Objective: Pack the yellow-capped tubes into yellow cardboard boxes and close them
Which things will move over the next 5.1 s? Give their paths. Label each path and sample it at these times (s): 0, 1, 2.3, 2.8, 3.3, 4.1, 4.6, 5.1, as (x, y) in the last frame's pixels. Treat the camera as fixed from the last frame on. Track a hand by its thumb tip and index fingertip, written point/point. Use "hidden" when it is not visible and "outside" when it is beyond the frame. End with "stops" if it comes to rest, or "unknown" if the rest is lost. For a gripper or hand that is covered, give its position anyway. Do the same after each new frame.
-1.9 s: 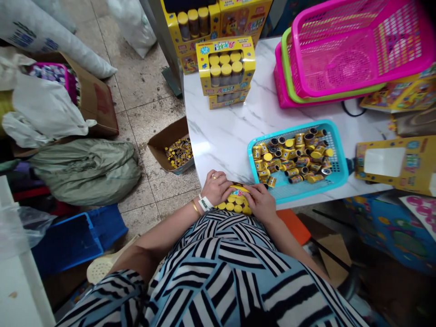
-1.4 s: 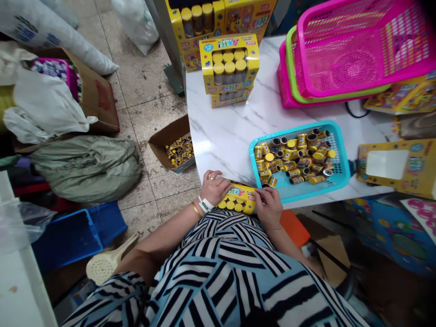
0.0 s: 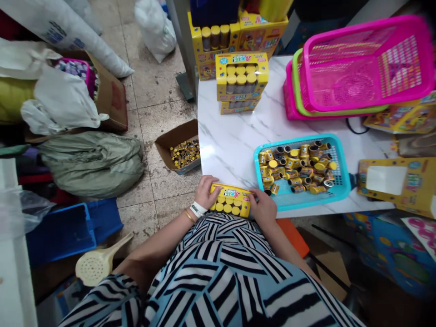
yellow cardboard box: (230, 201) (214, 170) (246, 121) stops
yellow cardboard box: (396, 184) (396, 184) (396, 184) (415, 177) outside (281, 204) (239, 206) (241, 202)
left hand: (220, 187)/(219, 182) (191, 169)/(195, 171) (253, 182)/(244, 174) (267, 192)/(256, 182) outside (285, 221)/(267, 188) (236, 209)/(219, 186) (234, 207)/(221, 192)
right hand: (251, 193)/(250, 191) (227, 184)/(222, 155) (341, 208)/(335, 202) outside outside (306, 223)/(295, 204) (264, 218)/(262, 213) (252, 205)/(246, 200)

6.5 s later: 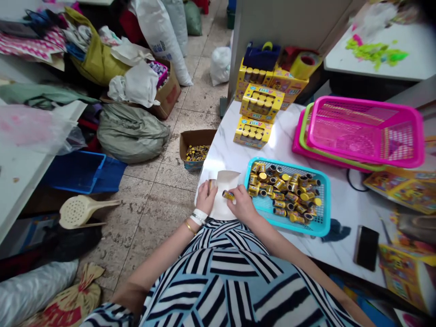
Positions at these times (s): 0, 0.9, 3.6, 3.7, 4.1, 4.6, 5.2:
yellow cardboard box: (223, 195) (231, 191) (256, 202) (255, 202) (248, 199) (234, 203) (235, 206)
yellow-capped tube: (229, 195) hidden (251, 209) stops
yellow-capped tube: hidden hidden hidden hidden (250, 196) (250, 196) (240, 199)

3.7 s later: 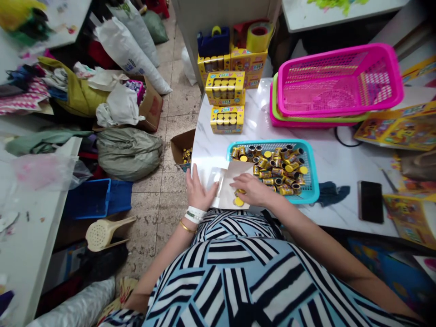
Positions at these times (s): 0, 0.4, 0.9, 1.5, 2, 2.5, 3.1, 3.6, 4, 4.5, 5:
yellow cardboard box: (234, 185) (230, 184) (219, 192) (217, 194) (213, 193) (213, 185) (216, 184) (217, 183) stops
yellow-capped tube: hidden (234, 182) (234, 182) (223, 186) (214, 191) (220, 184) stops
yellow-capped tube: hidden hidden hidden hidden hidden hidden hidden hidden hidden (237, 163) (215, 169)
left hand: (216, 183)/(198, 167) (224, 183)/(216, 180) (213, 190)/(210, 190) (199, 202)/(202, 199) (203, 209)/(200, 208) (203, 199)/(200, 199) (207, 197)/(204, 196) (207, 196)/(206, 194) stops

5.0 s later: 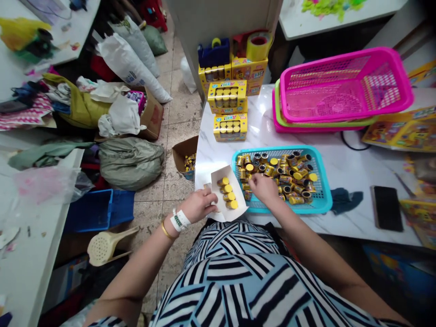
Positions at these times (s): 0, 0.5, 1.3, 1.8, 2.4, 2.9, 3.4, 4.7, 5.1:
yellow cardboard box: (227, 193) (227, 192) (224, 193) (223, 192) (222, 193) (220, 190) (215, 192) (211, 195) (215, 190)
yellow-capped tube: hidden (243, 170) (211, 170) stops
yellow-capped tube: hidden hidden (251, 196) (243, 185) (225, 194) (219, 204) stops
yellow-capped tube: hidden hidden hidden hidden hidden hidden (219, 191) (201, 205) (201, 205)
left hand: (217, 207)/(215, 205) (217, 205)/(216, 203) (214, 206)/(212, 205) (211, 208)/(209, 206) (214, 208)/(213, 206) (209, 206)/(209, 205) (210, 208)/(209, 206) (207, 209)/(206, 206) (209, 204)/(209, 200)
right hand: (247, 181)/(249, 182) (243, 175)/(246, 167) (253, 198)/(250, 195) (244, 189)/(241, 183) (229, 198)/(224, 192) (248, 169)/(245, 164) (237, 185)/(234, 170) (246, 169)/(244, 165) (216, 190)/(212, 181)

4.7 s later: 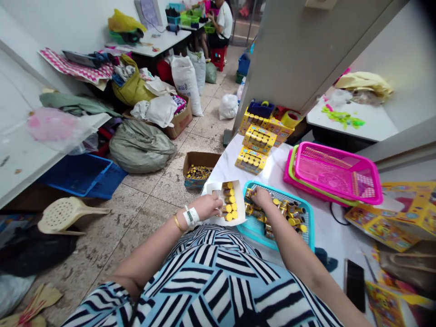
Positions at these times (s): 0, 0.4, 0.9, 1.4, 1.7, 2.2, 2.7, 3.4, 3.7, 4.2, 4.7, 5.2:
yellow cardboard box: (228, 203) (233, 200) (231, 200) (234, 198) (232, 195) (234, 197) (236, 200) (233, 195) (232, 189) (235, 201) (238, 203) (238, 199)
yellow-capped tube: hidden hidden hidden hidden hidden (268, 196) (238, 185) stops
yellow-capped tube: hidden hidden hidden hidden hidden hidden hidden hidden hidden (264, 193) (246, 200) (247, 209)
left hand: (219, 213)/(219, 210) (224, 209)/(224, 206) (222, 207)/(221, 206) (224, 206)/(222, 204) (221, 205)/(220, 203) (222, 207)/(220, 205) (226, 212)/(224, 209) (222, 205)/(220, 203) (220, 201)/(217, 199) (225, 211)/(221, 209) (228, 213)/(225, 211) (226, 209)/(223, 207)
right hand: (255, 197)/(255, 193) (233, 201)/(231, 193) (250, 193)/(249, 192) (230, 193)/(230, 186) (264, 191)/(264, 193) (263, 198)/(263, 192) (234, 189)/(236, 184) (258, 194)/(260, 194) (253, 200)/(256, 197) (271, 194)/(269, 195) (242, 210)/(237, 200) (264, 214)/(266, 212)

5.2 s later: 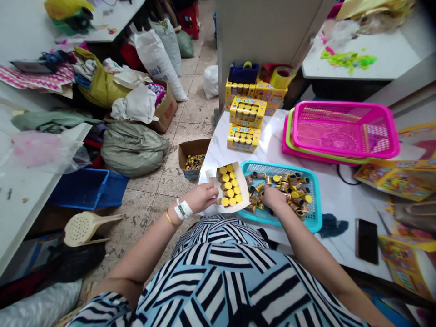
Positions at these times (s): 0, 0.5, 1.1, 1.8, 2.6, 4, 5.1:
yellow cardboard box: (230, 187) (235, 190) (233, 188) (236, 193) stops
yellow-capped tube: hidden (256, 186) (257, 189) (236, 192) (231, 198) stops
yellow-capped tube: hidden hidden hidden hidden (255, 179) hidden (231, 189)
left hand: (218, 200)/(215, 199) (222, 202)/(220, 200) (220, 202)/(218, 197) (224, 203)/(222, 201) stops
right hand: (263, 194)/(265, 190) (255, 187)/(258, 185) (259, 193)/(260, 187) (238, 192)/(234, 186) (257, 182)/(258, 172) (229, 182)/(231, 175) (248, 181)/(254, 168)

